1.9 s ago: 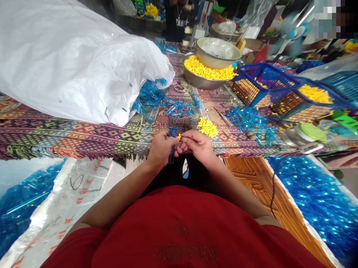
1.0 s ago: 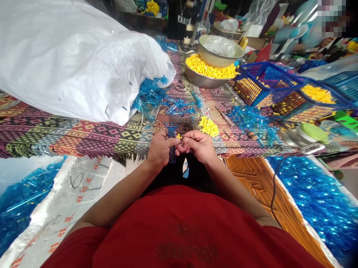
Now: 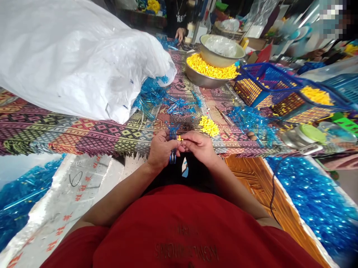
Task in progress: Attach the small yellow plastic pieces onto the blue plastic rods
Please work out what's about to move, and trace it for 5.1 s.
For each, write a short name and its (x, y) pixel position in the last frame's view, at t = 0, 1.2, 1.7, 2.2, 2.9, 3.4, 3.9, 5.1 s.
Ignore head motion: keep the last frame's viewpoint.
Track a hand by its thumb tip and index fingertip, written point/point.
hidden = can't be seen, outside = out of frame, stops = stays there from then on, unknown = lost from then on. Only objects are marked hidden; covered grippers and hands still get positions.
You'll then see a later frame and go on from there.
blue plastic rod with yellow piece: (173, 144) (172, 146) (174, 146) (176, 147) (177, 147) (178, 147) (179, 150) (183, 149)
left hand: (183, 143)/(179, 136) (181, 144)/(178, 137) (181, 143)/(177, 136) (182, 144)/(178, 138) (179, 144)/(180, 139) (181, 145)/(182, 140) (182, 144)/(182, 141) (186, 145)/(186, 145)
right hand: (183, 142)/(179, 140) (184, 143)/(180, 143) (181, 142)/(181, 145) (184, 144)/(181, 145) (187, 146)/(183, 145) (187, 147)/(183, 146) (187, 146)/(184, 146) (189, 144)/(187, 147)

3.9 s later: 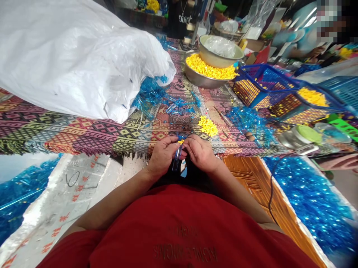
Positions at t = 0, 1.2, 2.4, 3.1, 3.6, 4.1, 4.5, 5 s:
left hand: (181, 144)/(181, 141) (185, 145)/(186, 145) (183, 146)/(185, 147) (181, 147)/(184, 148) (182, 147)/(185, 147) (183, 149)/(186, 150) (183, 147)/(184, 147) (185, 148)/(187, 147)

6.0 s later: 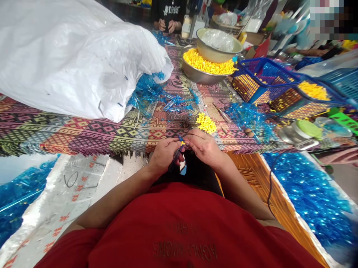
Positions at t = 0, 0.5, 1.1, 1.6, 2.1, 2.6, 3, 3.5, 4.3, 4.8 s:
blue plastic rod with yellow piece: (178, 150) (176, 151) (178, 151) (178, 152) (180, 145) (181, 143) (179, 142) (180, 141) (171, 139) (172, 141)
left hand: (182, 144)/(184, 147) (180, 140)/(182, 144) (181, 140)/(182, 143) (181, 141)/(183, 145) (181, 145)/(184, 147) (181, 146)/(184, 148) (180, 145)/(183, 147) (183, 144)/(184, 145) (176, 144)/(177, 147) (174, 147)/(178, 147)
right hand: (189, 143)/(181, 140) (188, 142)/(184, 141) (187, 144)/(184, 143) (186, 144)/(185, 148) (186, 143)/(187, 150) (188, 141)/(181, 140) (186, 144)/(179, 142) (186, 142)/(179, 144) (173, 145)/(172, 146) (173, 143)/(173, 145)

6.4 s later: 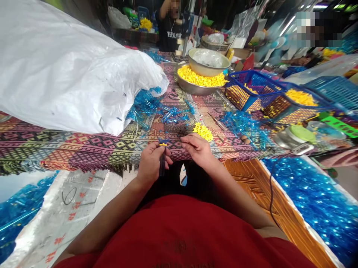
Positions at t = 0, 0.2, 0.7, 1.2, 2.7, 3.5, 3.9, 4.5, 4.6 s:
blue plastic rod with yellow piece: (162, 156) (155, 151) (148, 153) (145, 153) (141, 149) (146, 156) (144, 156) (151, 159) (152, 158)
translucent blue plastic rod: hidden (175, 114) (170, 114) (169, 145) (166, 132) (163, 140) (161, 145) (173, 139) (175, 140)
left hand: (166, 147)/(166, 149) (157, 142)/(157, 142) (150, 144)/(149, 142) (147, 146)/(145, 142) (142, 143)/(138, 140) (148, 149)/(145, 145) (146, 149)/(144, 145) (155, 152)/(151, 146) (157, 152)/(154, 145)
right hand: (185, 142)/(181, 140) (188, 128)/(185, 128) (179, 124)/(173, 123) (170, 142)/(171, 135) (187, 115)/(185, 116) (169, 132)/(166, 131) (168, 145)/(162, 147) (172, 140)/(173, 132) (172, 141)/(173, 133)

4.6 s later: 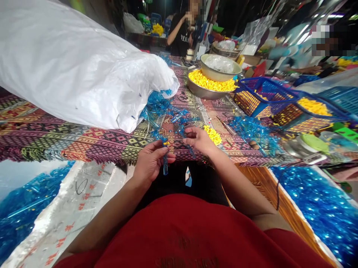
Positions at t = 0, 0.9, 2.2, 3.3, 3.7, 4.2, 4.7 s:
blue plastic rod with yellow piece: (165, 155) (176, 155) (191, 156) (175, 157) (177, 155) (188, 159) (190, 160)
translucent blue plastic rod: (185, 140) (196, 147) (195, 147) (191, 146) (195, 149) (197, 158) (194, 159)
left hand: (170, 149)/(166, 143) (181, 147)/(179, 143) (194, 155)/(194, 161) (177, 153)/(175, 146) (182, 154)/(178, 144) (194, 157)/(194, 147) (194, 158)/(197, 153)
right hand: (182, 141)/(184, 133) (190, 143)/(190, 143) (201, 155)/(200, 158) (200, 141)/(201, 142) (191, 144)/(189, 137) (200, 151)/(195, 146) (197, 152)/(196, 149)

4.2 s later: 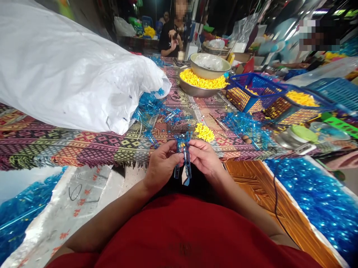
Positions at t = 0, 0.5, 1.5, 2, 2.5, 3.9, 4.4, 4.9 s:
blue plastic rod with yellow piece: (178, 156) (181, 157) (180, 158) (180, 158) (180, 157) (181, 156) (179, 156) (186, 151)
left hand: (184, 154)/(184, 144) (185, 155)/(187, 150) (183, 153)/(186, 157) (182, 153)/(185, 156) (182, 153)/(186, 155) (184, 150)/(190, 147) (183, 149)/(183, 138) (184, 157)/(185, 161)
right hand: (190, 148)/(186, 143) (187, 149)/(187, 146) (184, 149)/(186, 148) (185, 151)/(187, 150) (186, 149)/(187, 148) (186, 147)/(188, 147) (182, 148)/(184, 150) (190, 141)/(191, 145)

